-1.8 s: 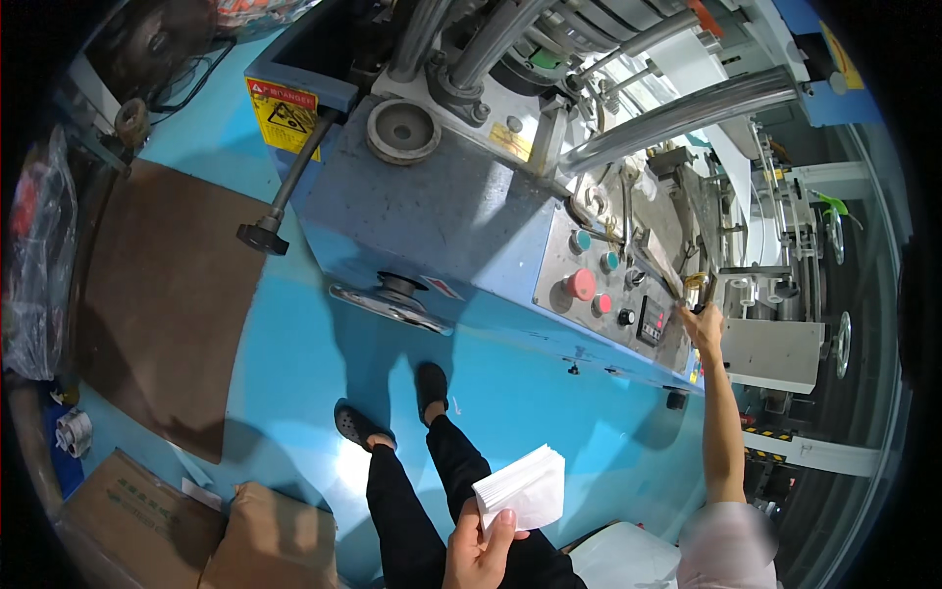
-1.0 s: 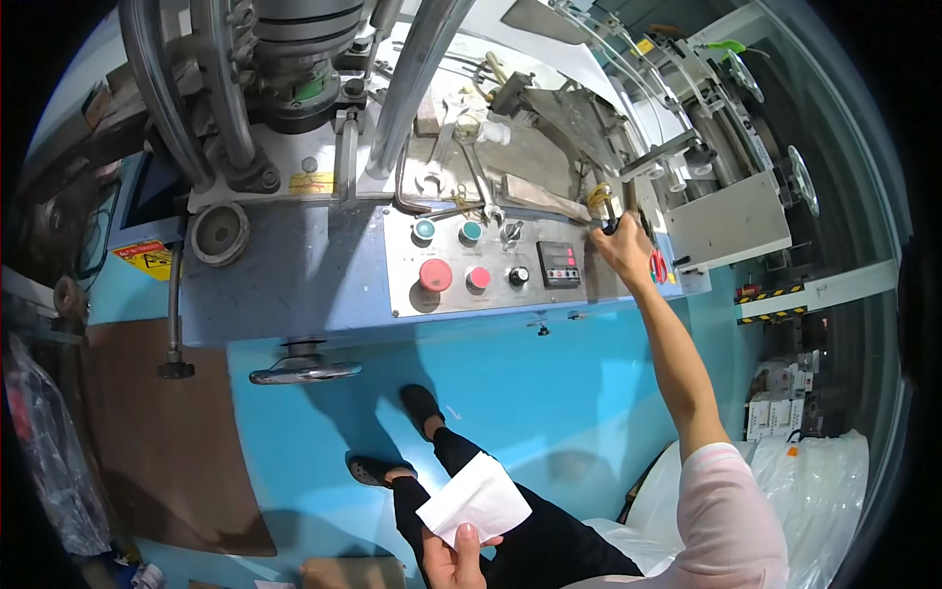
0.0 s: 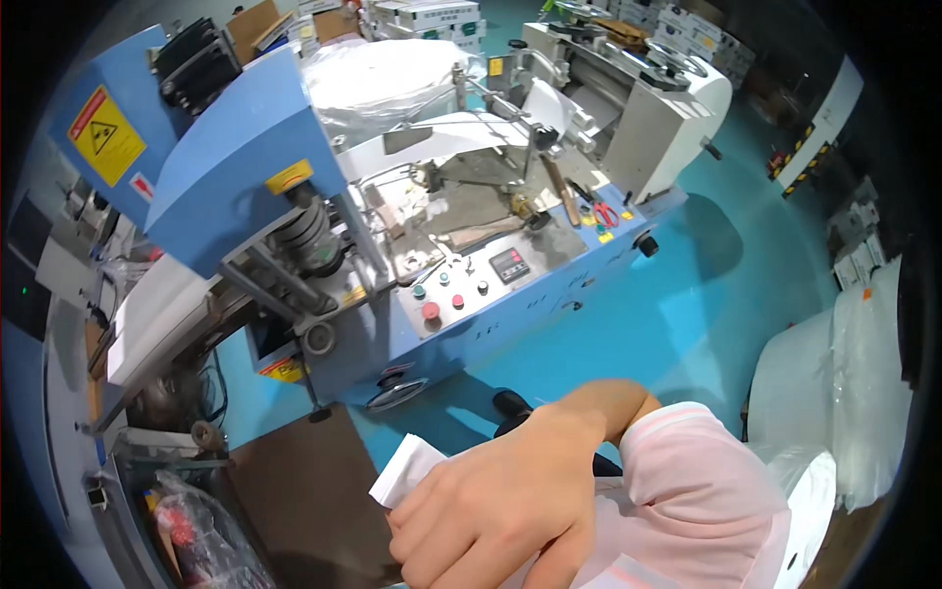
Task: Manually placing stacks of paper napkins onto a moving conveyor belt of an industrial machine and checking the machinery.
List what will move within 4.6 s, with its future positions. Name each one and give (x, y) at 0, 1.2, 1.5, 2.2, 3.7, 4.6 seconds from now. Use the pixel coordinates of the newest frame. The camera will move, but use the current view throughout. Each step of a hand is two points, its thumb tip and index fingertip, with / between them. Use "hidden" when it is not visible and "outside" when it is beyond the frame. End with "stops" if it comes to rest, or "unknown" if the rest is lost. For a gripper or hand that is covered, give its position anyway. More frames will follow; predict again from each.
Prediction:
small white napkin stack: (405, 471) (277, 374) (389, 297) (630, 132) (730, 125) (652, 325)
left hand: (416, 507)/(410, 494) (287, 396)/(292, 389) (404, 342)/(410, 335) (620, 196)/(621, 201) (722, 169)/(717, 172) (643, 372)/(624, 346)
right hand: outside (104, 395)/(136, 427) (374, 411)/(384, 390) (662, 243)/(657, 234) (701, 227)/(697, 229) (630, 271)/(600, 294)

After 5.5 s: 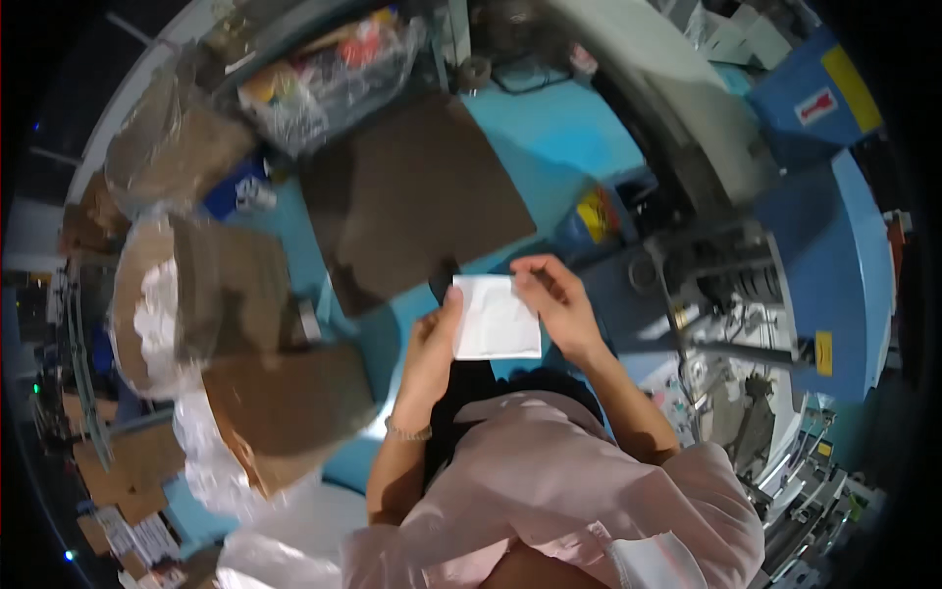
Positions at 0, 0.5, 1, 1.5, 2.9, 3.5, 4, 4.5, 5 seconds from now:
small white napkin stack: (496, 317) (407, 99) (406, 0) outside outside hidden hidden hidden hidden
long row of folded white napkins: (618, 42) (618, 42) (618, 42) (618, 42) (608, 36) (566, 11) outside outside (312, 11)
left hand: (453, 290)/(484, 307) (395, 120)/(405, 125) (395, 8)/(400, 8) outside outside outside outside outside (305, 37)/(295, 54)
right hand: (519, 280)/(513, 271) (451, 151)/(453, 165) (459, 76)/(463, 87) (470, 50)/(478, 53) (701, 137)/(705, 145) (641, 72)/(651, 93) (604, 36)/(639, 62) outside outside

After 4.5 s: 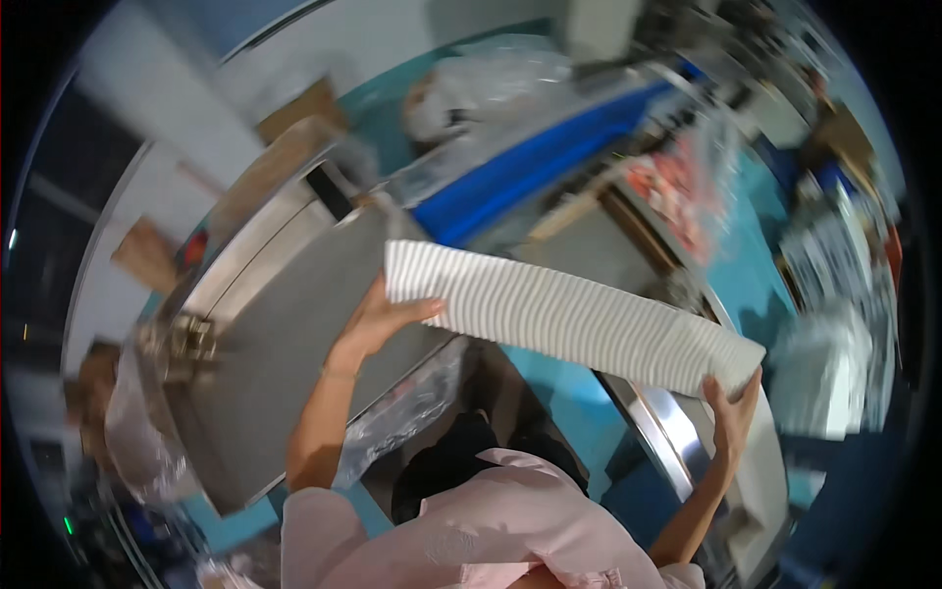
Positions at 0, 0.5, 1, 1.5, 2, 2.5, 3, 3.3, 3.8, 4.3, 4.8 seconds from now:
long row of folded white napkins: (574, 317) (299, 384) (302, 346) (294, 328) (295, 329) (297, 329) (299, 329) (308, 346) (309, 345) (327, 364) (337, 356)
tape-wrapped cylindrical weight: (664, 296) (664, 296) (664, 296) (665, 370) (685, 403) (738, 524) (738, 524) (738, 524) (738, 524) hidden hidden
left hand: (435, 312)/(425, 275) (335, 487)/(325, 484) (373, 452)/(364, 438) (312, 406)/(314, 404) (344, 437)/(367, 421) (346, 458)/(352, 416) (346, 449)/(355, 436) (266, 326)/(255, 314) (272, 250)/(245, 249) (234, 414)/(227, 450) (238, 440)/(223, 452)
right hand: (704, 379)/(738, 354) (306, 287)/(291, 253) (437, 216)/(448, 186) (640, 372)/(683, 352) (653, 404)/(696, 392) (708, 484)/(725, 481) (357, 420)/(366, 423) (374, 428)/(386, 425) (384, 430)/(411, 414) (401, 297)/(434, 263) (435, 265)/(438, 273)

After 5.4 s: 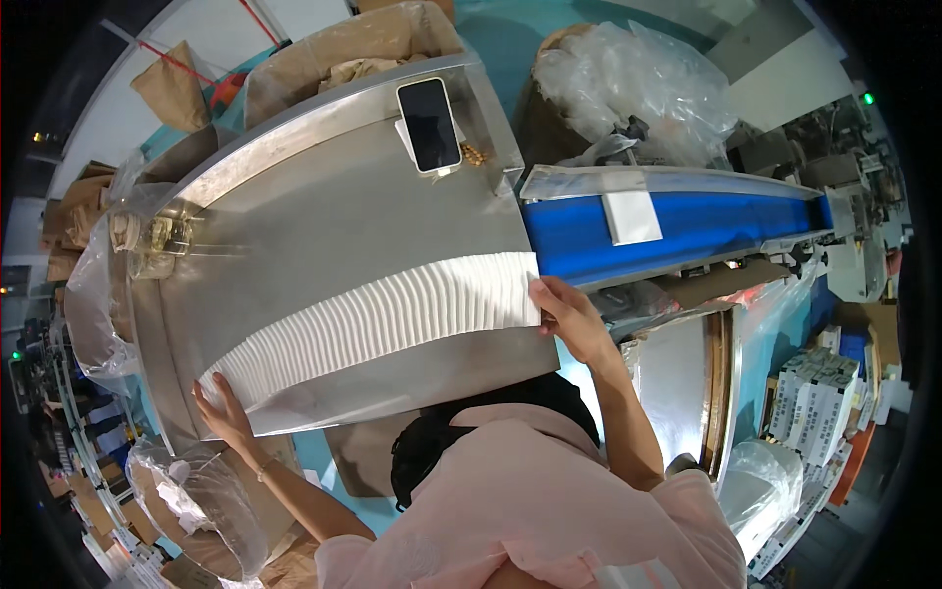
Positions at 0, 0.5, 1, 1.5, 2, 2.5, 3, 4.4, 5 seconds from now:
small white napkin stack: (530, 287) (745, 202) (745, 202) (745, 202) (745, 202) (745, 202) (745, 202) hidden hidden
small white napkin stack: hidden (532, 284) (748, 202) (748, 202) (748, 202) (748, 202) (748, 202) hidden hidden
small white napkin stack: hidden hidden (537, 283) (574, 229) (574, 229) (574, 229) (574, 229) hidden hidden
small white napkin stack: hidden hidden hidden (533, 282) (796, 207) stops
small white napkin stack: hidden hidden hidden hidden (530, 275) (529, 234) (525, 226) (757, 202) (757, 202)
small white napkin stack: hidden hidden hidden hidden hidden hidden hidden (551, 252) (750, 203)
left hand: (217, 377)/(194, 382) (220, 376)/(197, 377) (222, 373)/(198, 373) (224, 372)/(199, 372) (227, 369)/(202, 368) (228, 367)/(203, 365) stops
right hand: (532, 281)/(522, 292) (549, 277)/(547, 280) (540, 278)/(536, 281) (533, 286)/(533, 287) (540, 282)/(537, 280) (536, 253)/(532, 266) (536, 247)/(533, 262) (569, 261)/(558, 264) (548, 275)/(538, 278)

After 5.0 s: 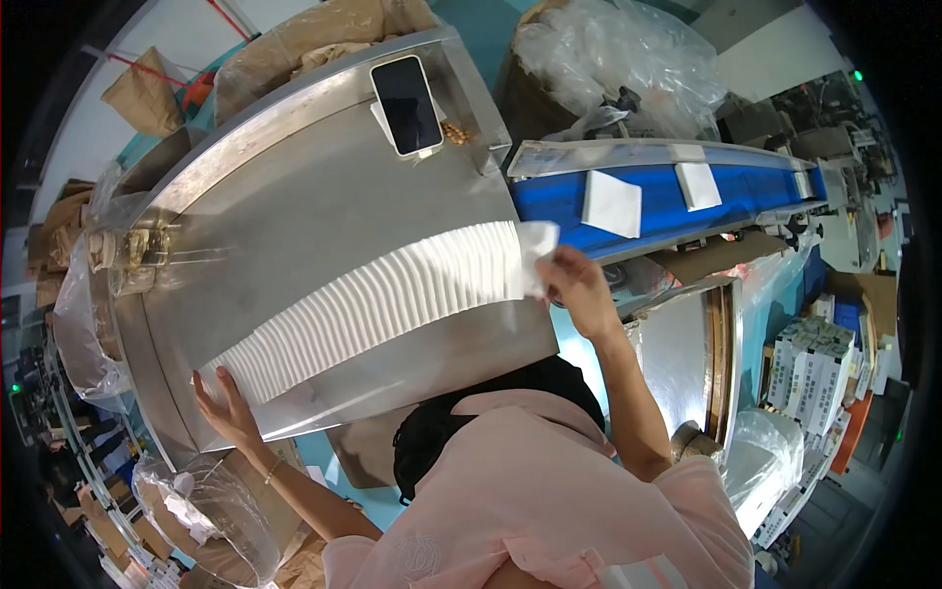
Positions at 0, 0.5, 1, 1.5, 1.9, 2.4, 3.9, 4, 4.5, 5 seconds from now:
long row of folded white napkins: (368, 303) (369, 302) (367, 303) (361, 305) (360, 305) (360, 306) (363, 306) (362, 306) (338, 320) (348, 315)
small white napkin stack: (537, 253) (731, 177) (731, 177) (731, 177) (731, 177) (731, 177) hidden hidden hidden hidden
small white napkin stack: hidden (545, 212) (795, 185) (795, 185) (795, 185) (795, 185) (795, 185) (795, 185) hidden hidden
small white napkin stack: hidden hidden hidden hidden hidden hidden (514, 236) (514, 218) (750, 192) (750, 192)
left hand: (220, 371)/(195, 371) (222, 368)/(195, 367) (223, 365)/(197, 365) (225, 362)/(197, 362) (226, 360)/(198, 358) (228, 357)/(199, 355) (233, 351)/(201, 346) (231, 352)/(199, 348) (503, 238)/(488, 208) (480, 237)/(471, 206)
right hand: (542, 256)/(531, 260) (546, 240)/(538, 244) (532, 243)/(527, 247) (500, 264)/(504, 258) (502, 262)/(505, 258) (500, 265)/(504, 264) (535, 248)/(519, 256) (540, 241)/(517, 254) (506, 249)/(494, 262) (490, 250)/(487, 249)

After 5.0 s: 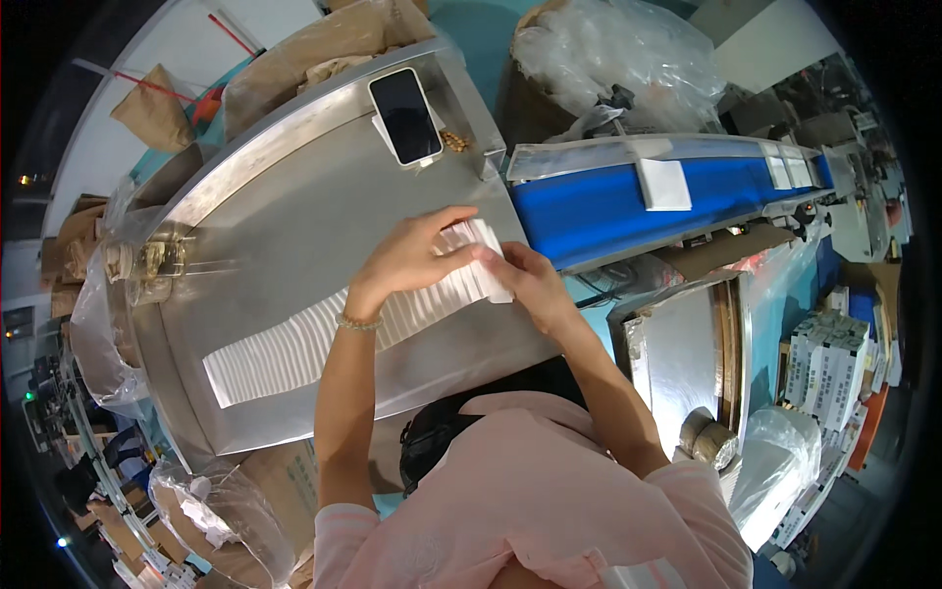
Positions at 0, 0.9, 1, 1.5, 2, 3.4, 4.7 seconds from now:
long row of folded white napkins: (353, 322) (360, 325) (360, 318) (352, 325) (356, 323) (378, 313) (391, 310)
small white napkin stack: (490, 262) (313, 176) stops
small white napkin stack: hidden hidden (492, 265) (579, 202) (579, 202) (579, 202) hidden
small white napkin stack: hidden hidden hidden (486, 268) (547, 208) stops
small white napkin stack: hidden hidden hidden hidden (486, 271) (698, 180) (698, 180)
small white napkin stack: hidden hidden hidden hidden hidden (520, 262) (699, 186)
left hand: (476, 243)/(468, 214) (383, 252)/(355, 213) (228, 312)/(218, 302) (202, 389)/(216, 384) (219, 367)/(224, 363) (256, 357)/(235, 351) (274, 354)/(250, 347)
right hand: (487, 255)/(487, 255) (477, 252)/(489, 248) (494, 255)/(493, 260) (490, 267)/(490, 272) (490, 266)/(487, 270) (530, 259)/(524, 261) (538, 252)/(534, 258)

